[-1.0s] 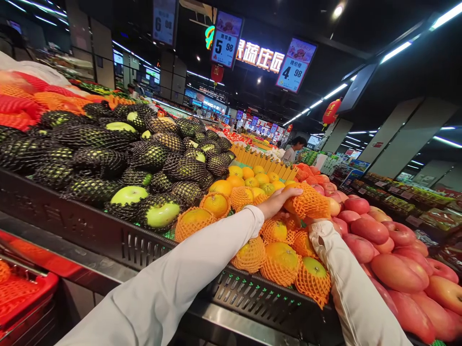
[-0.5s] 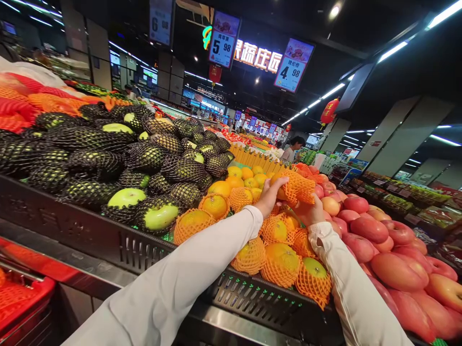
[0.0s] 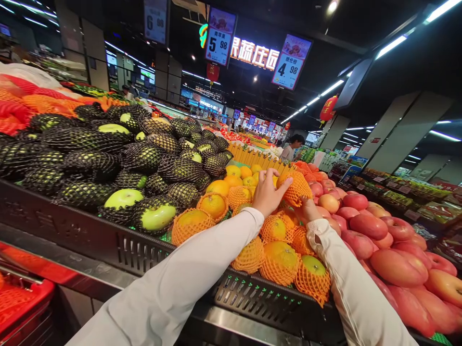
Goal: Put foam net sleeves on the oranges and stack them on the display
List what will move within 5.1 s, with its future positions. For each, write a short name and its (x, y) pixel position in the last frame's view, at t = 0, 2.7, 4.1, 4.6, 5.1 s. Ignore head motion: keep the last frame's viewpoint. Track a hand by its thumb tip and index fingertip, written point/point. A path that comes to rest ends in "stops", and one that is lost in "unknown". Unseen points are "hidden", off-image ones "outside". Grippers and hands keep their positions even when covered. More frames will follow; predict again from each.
orange: (295, 188) (288, 185) (302, 182) (291, 183) (286, 188)
orange foam net sleeve: (293, 186) (282, 185) (301, 180) (289, 182) (284, 187)
left hand: (290, 179)/(280, 178) (284, 175)/(268, 179) (296, 191)/(289, 198) (279, 186)/(278, 192) (285, 185)/(277, 188)
right hand: (293, 193)/(290, 184) (277, 199)/(289, 175) (299, 184)/(294, 181) (283, 190)/(292, 177) (289, 184)/(289, 184)

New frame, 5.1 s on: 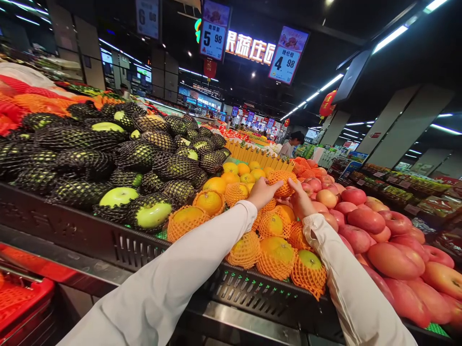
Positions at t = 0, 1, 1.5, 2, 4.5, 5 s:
orange: (283, 184) (300, 180) (295, 193) (293, 195) hidden hidden
orange foam net sleeve: (281, 183) (297, 178) (294, 193) (293, 195) hidden hidden
orange foam net sleeve: hidden hidden hidden hidden outside (2, 114)
left hand: (282, 181)/(274, 184) (276, 185)/(276, 182) (278, 188)/(277, 187) (278, 190)/(278, 190) outside (19, 182)/outside
right hand: (286, 180)/(286, 179) (290, 187)/(308, 172) (290, 200)/(299, 183) (290, 195)/(294, 189) unknown

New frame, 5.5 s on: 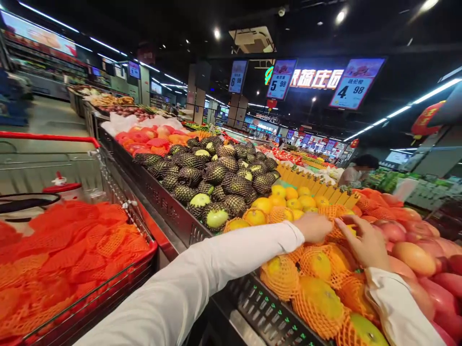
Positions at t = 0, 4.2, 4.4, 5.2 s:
orange foam net sleeve: (334, 217) hidden (328, 218) (325, 214)
orange: hidden (301, 198) (308, 202) (310, 205)
left hand: (326, 228)/(326, 229) (295, 184)/(299, 189) (317, 196)/(305, 191) (318, 196)/(310, 198)

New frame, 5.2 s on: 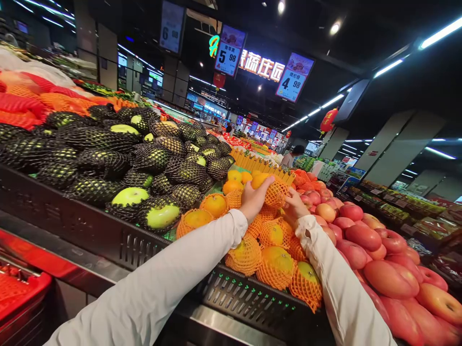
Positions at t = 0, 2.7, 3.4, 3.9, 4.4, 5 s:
orange foam net sleeve: (276, 193) hidden (276, 191) (273, 189) (286, 190) (282, 191)
orange: (265, 186) hidden (277, 192) (277, 188) (291, 188) (288, 190)

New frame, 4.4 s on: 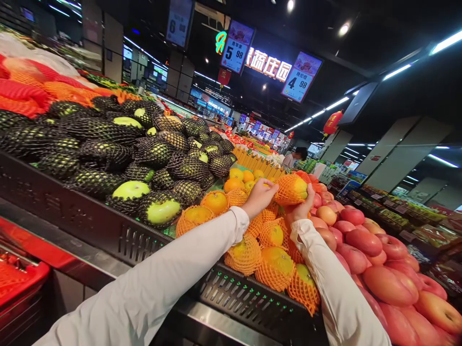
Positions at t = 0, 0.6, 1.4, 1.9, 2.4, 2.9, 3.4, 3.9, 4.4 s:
orange foam net sleeve: (288, 190) (284, 191) (281, 200) (280, 200) (280, 199) (265, 183) (232, 180) (240, 174) (248, 167)
orange: (293, 189) (290, 191) (284, 191) (282, 192) (281, 191) (263, 176) (235, 176) (241, 169) (247, 160)
left hand: (278, 186)/(272, 186) (272, 184)/(268, 181) (273, 182)/(270, 188) (273, 180)/(272, 186) (281, 205)/(278, 175) (265, 186)/(259, 165) (240, 186)/(229, 173) (237, 184)/(229, 171) (257, 168)/(237, 151)
right hand: (309, 184)/(298, 179) (305, 184)/(292, 179) (296, 184)/(287, 185) unknown

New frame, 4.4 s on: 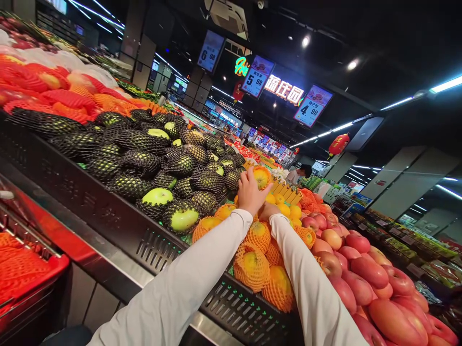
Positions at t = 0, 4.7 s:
left hand: (269, 186)/(253, 169) (312, 219)/(319, 209)
right hand: (258, 223)/(262, 209) (285, 224)/(290, 219)

